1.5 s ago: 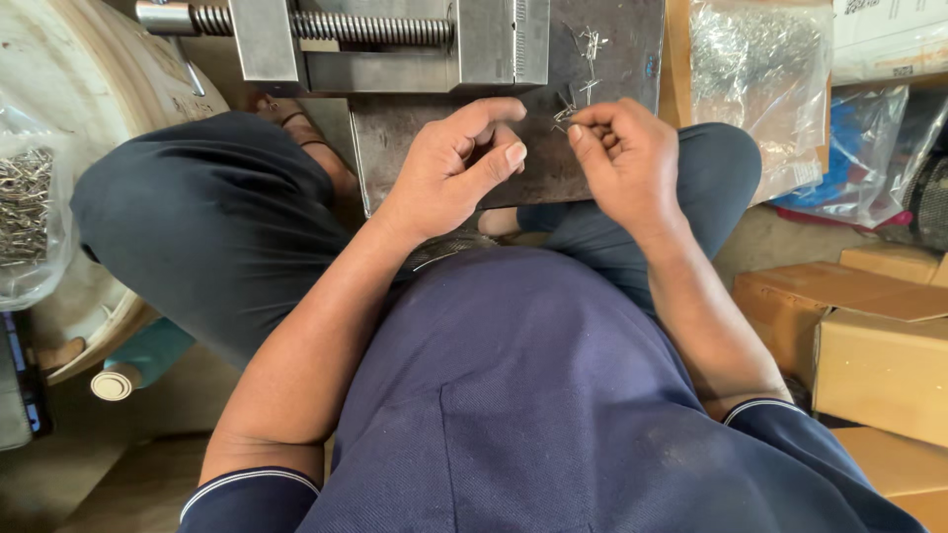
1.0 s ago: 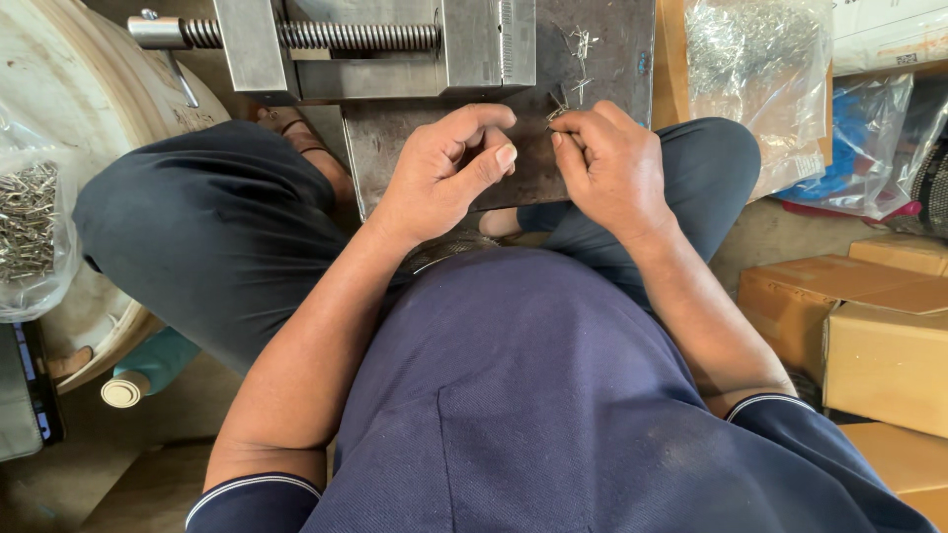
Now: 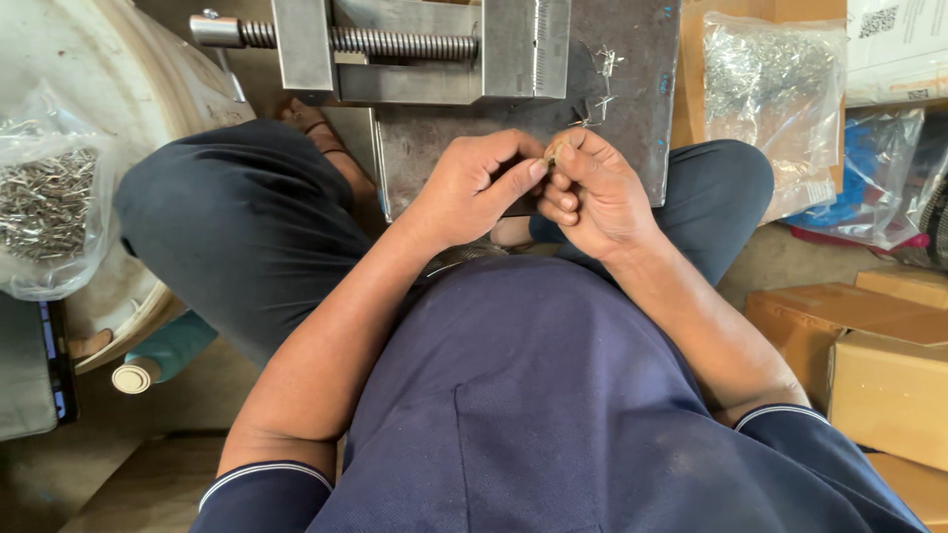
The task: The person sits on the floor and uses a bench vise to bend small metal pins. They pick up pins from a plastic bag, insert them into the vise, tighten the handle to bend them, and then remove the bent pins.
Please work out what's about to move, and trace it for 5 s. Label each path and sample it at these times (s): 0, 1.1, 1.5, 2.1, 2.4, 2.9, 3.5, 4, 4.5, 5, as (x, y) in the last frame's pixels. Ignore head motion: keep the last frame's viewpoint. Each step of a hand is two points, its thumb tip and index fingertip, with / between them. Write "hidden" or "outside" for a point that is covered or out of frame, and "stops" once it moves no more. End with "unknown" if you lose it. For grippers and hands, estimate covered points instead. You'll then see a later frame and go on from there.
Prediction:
small metal pin: (550, 161) (535, 101) (538, 105) hidden hidden hidden hidden hidden hidden hidden
small metal pin: hidden hidden hidden (582, 132) (568, 134) (573, 147) (534, 156) (529, 108) stops
left hand: (542, 166)/(545, 166) (532, 176)/(536, 134) (536, 181)/(540, 123) (533, 174)/(534, 146) (535, 173)/(537, 147) (537, 175)/(537, 142) (525, 161)/(529, 178) (530, 170)/(533, 154) (531, 176)/(538, 123) (533, 174)/(540, 124)
right hand: (571, 148)/(566, 161) (544, 101)/(550, 96) (541, 105)/(550, 94) (596, 139)/(602, 129) (572, 145)/(578, 133) (582, 144)/(581, 147) (541, 161)/(549, 153) (538, 108)/(543, 103) (533, 104)/(539, 95) (537, 107)/(552, 84)

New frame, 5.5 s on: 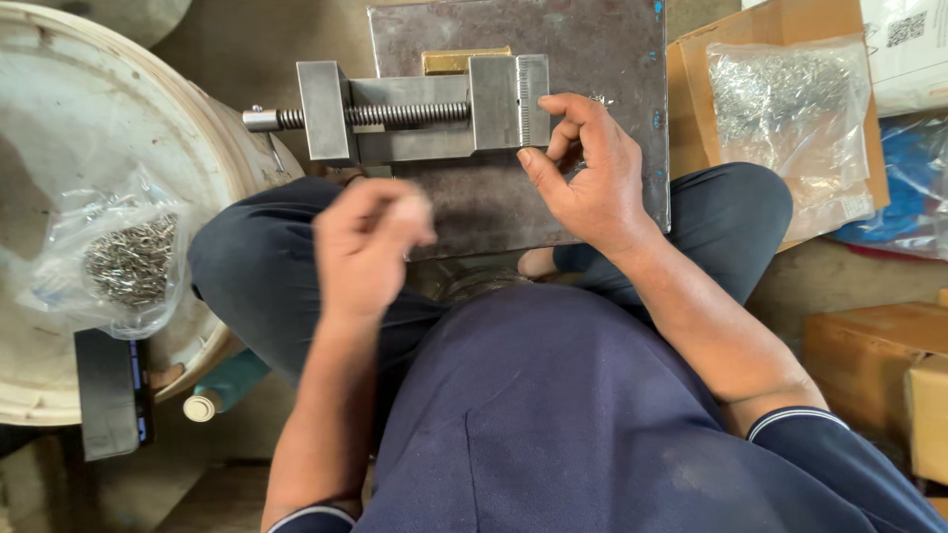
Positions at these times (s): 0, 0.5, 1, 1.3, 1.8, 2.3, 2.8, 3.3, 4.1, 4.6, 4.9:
steel bench vise: (421, 114) (417, 109) (426, 105) (430, 106) (426, 103) (437, 115) (441, 122) (448, 114) (425, 121) (423, 90) (429, 104)
brass bar: (462, 61) (462, 61) (462, 61) (462, 61) (462, 61) (462, 61) (462, 61) (462, 61) outside (587, 19) (560, 31)
left hand: (414, 210)/(416, 205) (232, 116)/(248, 109) (256, 47)/(224, 31) (307, 158)/(268, 135) (270, 102)/(236, 83) (294, 29)/(264, 72) (307, 52)/(287, 111) (303, 46)/(292, 99) (357, 222)/(338, 214) (506, 154)/(495, 43) (503, 149)/(498, 54)
right hand: (524, 153)/(546, 105) (533, 171)/(575, 102) (537, 200)/(569, 128) (540, 198)/(582, 116) (556, 186)/(611, 112) (461, 173)/(494, 18) (480, 153)/(502, 51) (478, 143)/(501, 41) (429, 31)/outside outside outside

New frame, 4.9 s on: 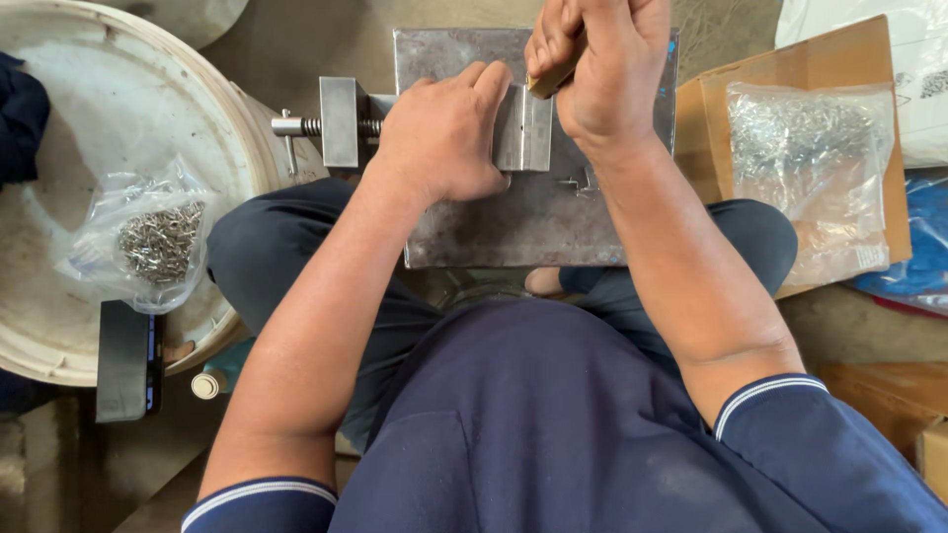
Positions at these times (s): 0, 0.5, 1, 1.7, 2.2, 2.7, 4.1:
right hand: outside/(577, 39) outside/(574, 64) (549, 19)/(546, 90) (550, 71)/(554, 133) (559, 86)/(558, 142) (589, 82)/(572, 142) outside/(566, 41)

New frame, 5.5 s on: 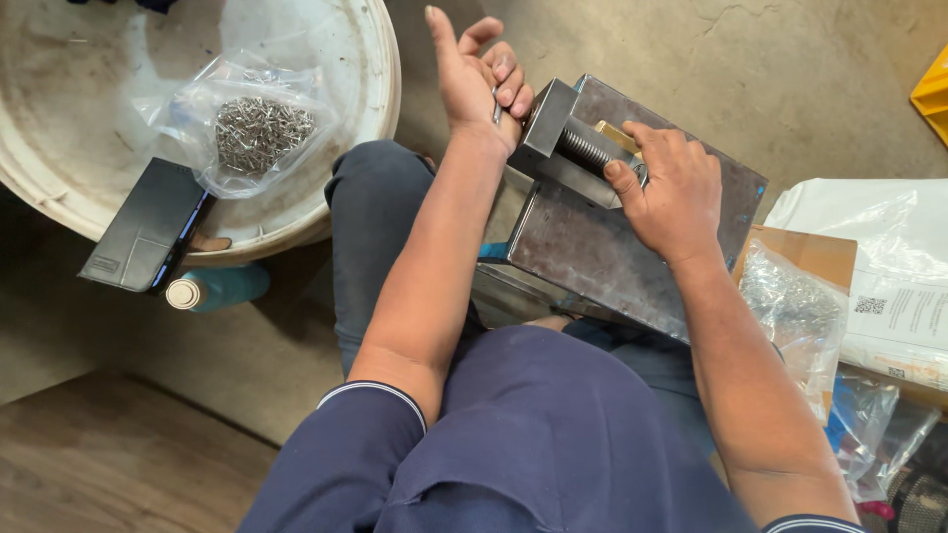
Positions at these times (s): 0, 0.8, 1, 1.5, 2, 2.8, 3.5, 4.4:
steel bench vise: (595, 155) (625, 143) (626, 138) (617, 139) (621, 144) (669, 146) stops
bunch of metal pins: (693, 180) (693, 180) (693, 180) (693, 180) (693, 180) (693, 180) (640, 220) (641, 227)
left hand: (427, 17)/(496, 27) (506, 97)/(528, 60) (520, 69)/(527, 59) (534, 43)/(533, 73) (533, 44)/(528, 79) (613, 168)/(649, 222) (616, 157)/(666, 223) (623, 180)/(661, 219)
right hand: (605, 164)/(629, 127) (752, 243)/(798, 228) (743, 253)/(784, 238) (739, 250)/(775, 237) (729, 246)/(766, 234) (650, 234)/(742, 131) (628, 263)/(708, 175) (672, 290)/(696, 260)

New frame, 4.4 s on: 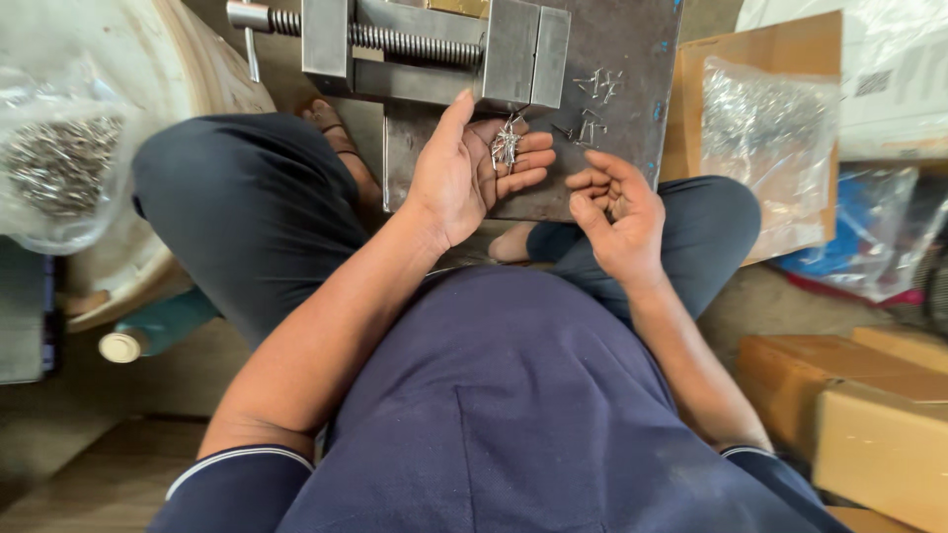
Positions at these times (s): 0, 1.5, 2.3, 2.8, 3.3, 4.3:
bunch of metal pins: (505, 145) (260, 177) (67, 145) hidden hidden hidden
left hand: (465, 95)/(532, 122) (234, 147)/(263, 139) (71, 125)/(71, 134) (76, 167)/(65, 162) (156, 237)/(138, 229) (325, 245)/(251, 195)
right hand: (576, 201)/(593, 155) (598, 177)/(608, 154) (609, 169)/(619, 153) (582, 175)/(588, 144) (584, 172)/(588, 150) (615, 136)/(616, 119)

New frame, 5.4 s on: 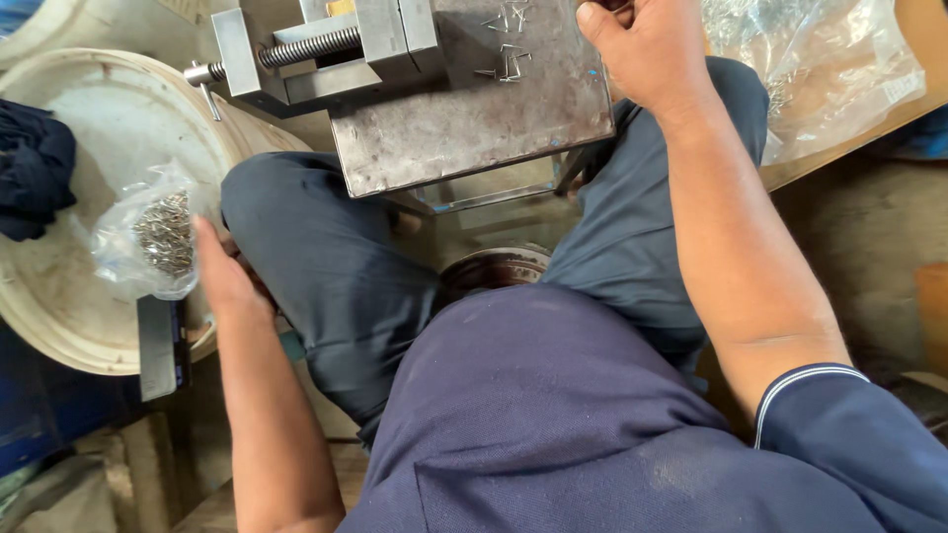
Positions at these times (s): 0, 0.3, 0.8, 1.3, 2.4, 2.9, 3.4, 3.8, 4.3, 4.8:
steel bench vise: (326, 52) (326, 52) (326, 52) (326, 52) (326, 52) (326, 52) (326, 52) (326, 52) (373, 73) (356, 59)
small metal pin: hidden hidden hidden hidden (505, 36) (454, 23) (462, 60) (445, 71) (446, 20) (445, 20)
left hand: (214, 214)/(217, 203) (234, 227)/(269, 206) (257, 217)/(285, 215) (370, 218)/(321, 211) (374, 197)/(321, 182) (330, 178)/(312, 162) (440, 53)/(454, 80) (423, 69)/(443, 90) (226, 115)/(293, 126) (218, 66)/(241, 77)
right hand: (583, 14)/(586, 7) outside/(602, 0) outside (556, 17)/(560, 4) (517, 21)/(522, 26) (472, 8)/(472, 18) (479, 51)/(478, 55) (459, 66)/(459, 57) (455, 13)/(461, 8) (456, 16)/(457, 10)

